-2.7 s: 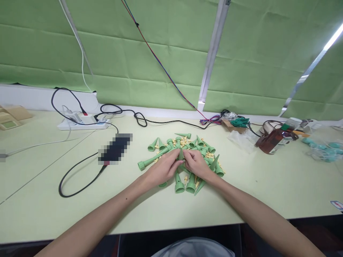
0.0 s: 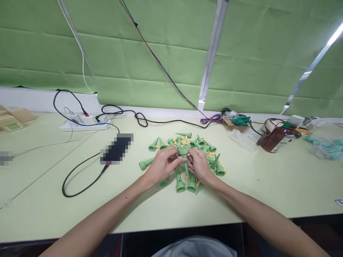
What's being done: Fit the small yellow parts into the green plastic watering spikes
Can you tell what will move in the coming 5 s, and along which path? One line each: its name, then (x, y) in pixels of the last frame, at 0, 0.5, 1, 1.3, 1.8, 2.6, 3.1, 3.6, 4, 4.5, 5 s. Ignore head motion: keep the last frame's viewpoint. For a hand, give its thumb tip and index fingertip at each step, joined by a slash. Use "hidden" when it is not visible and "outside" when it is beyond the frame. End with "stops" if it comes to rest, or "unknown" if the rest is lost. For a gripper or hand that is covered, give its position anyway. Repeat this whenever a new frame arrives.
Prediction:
green plastic watering spike: (184, 157) (185, 153) (183, 154) (181, 154) (181, 154) (175, 152) (173, 155) (172, 156) (171, 156) (168, 159) (169, 164)
left hand: (185, 158)/(177, 164) (184, 158)/(183, 159) (182, 147)/(184, 158) (182, 150)/(181, 158) (183, 154)/(177, 161) (178, 152)/(182, 149) (180, 154)/(184, 150) (179, 155)/(183, 154) (179, 154)/(183, 155) (177, 150)/(174, 150) (177, 157)/(174, 149)
right hand: (187, 145)/(193, 160) (187, 146)/(195, 160) (188, 147)/(191, 157) (185, 149)/(189, 158) (184, 149)/(191, 158) (181, 153)/(185, 159) (183, 154)/(180, 156) (182, 155)/(180, 160) stops

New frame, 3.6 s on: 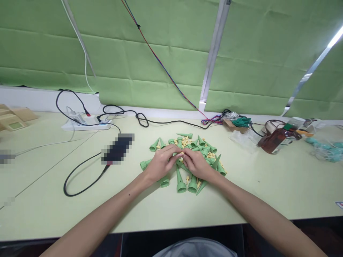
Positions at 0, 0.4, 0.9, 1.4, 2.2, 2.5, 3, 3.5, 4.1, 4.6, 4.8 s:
green plastic watering spike: (175, 156) (174, 156) (170, 159) (171, 164) (170, 169) stops
left hand: (180, 155)/(184, 154) (180, 155)/(184, 155) (178, 150)/(175, 150) (178, 157)/(175, 149) (174, 151)/(174, 150) (169, 147)/(170, 143) (169, 151)/(168, 146) (170, 151)/(168, 146) (171, 147)/(171, 145) (181, 157)/(180, 154) (181, 158)/(181, 157)
right hand: (183, 156)/(181, 160) (183, 155)/(181, 160) (181, 155)/(181, 159) (181, 155)/(181, 160) (185, 151)/(184, 155) (187, 153)/(185, 153) (185, 161)/(183, 162) (185, 161)/(184, 163) (186, 150)/(184, 151) (184, 151)/(181, 152) (183, 151)/(181, 153)

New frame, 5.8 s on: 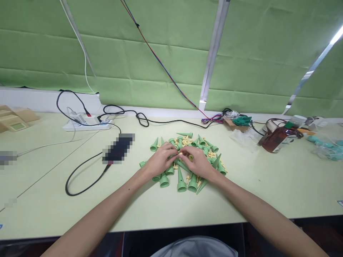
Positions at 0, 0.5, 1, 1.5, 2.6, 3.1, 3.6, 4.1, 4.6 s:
green plastic watering spike: (170, 169) (170, 169) (170, 169) (172, 160) (169, 153) stops
left hand: (179, 155)/(180, 158) (176, 154)/(174, 155) (178, 158)/(176, 157) (177, 161)/(178, 157) (175, 146)/(173, 148) (177, 144)/(169, 150) (179, 148)/(172, 154) stops

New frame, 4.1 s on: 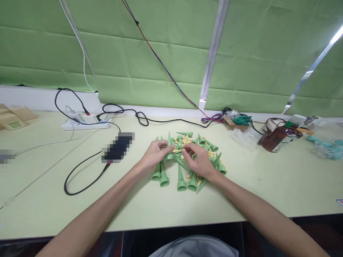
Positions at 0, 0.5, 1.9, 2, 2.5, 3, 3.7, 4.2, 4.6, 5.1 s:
left hand: (178, 146)/(171, 152) (178, 147)/(173, 153) (180, 148)/(177, 153) stops
right hand: (184, 150)/(182, 152) (182, 153)/(179, 153) (180, 154)/(177, 153) (180, 154)/(177, 154) (180, 154)/(178, 155) (180, 154)/(178, 157) (180, 153)/(180, 159) stops

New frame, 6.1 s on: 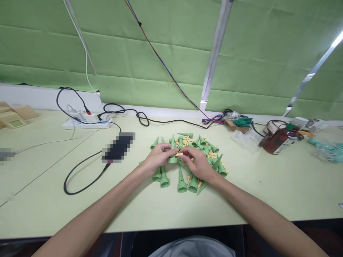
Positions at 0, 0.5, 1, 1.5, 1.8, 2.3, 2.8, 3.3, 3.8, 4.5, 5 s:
left hand: (182, 149)/(172, 155) (183, 151)/(180, 155) (183, 150)/(179, 155) (182, 150)/(178, 155) (182, 150)/(179, 154) (182, 152)/(174, 157) (183, 153)/(179, 157) (182, 149)/(176, 155) (182, 149)/(177, 155) (183, 152)/(178, 156) (184, 153)/(178, 157)
right hand: (181, 155)/(179, 155) (181, 153)/(185, 164) (182, 152)/(182, 158) (180, 157)/(178, 157) (180, 156)/(179, 158) (180, 156)/(182, 163) (180, 154)/(186, 165) (181, 154)/(179, 155) (181, 156)/(179, 157) (181, 155)/(184, 163) (181, 154)/(185, 165)

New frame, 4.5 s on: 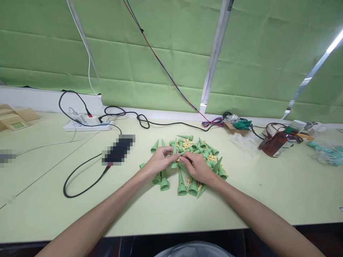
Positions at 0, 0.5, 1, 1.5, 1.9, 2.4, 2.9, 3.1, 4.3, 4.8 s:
right hand: (181, 158)/(184, 165) (182, 157)/(186, 168) (180, 158)/(179, 156) (180, 160)/(181, 162) (180, 160)/(182, 165) (180, 160)/(188, 167) (180, 159)/(187, 167) (179, 160)/(181, 164) (180, 162)/(181, 165) (180, 163)/(184, 168)

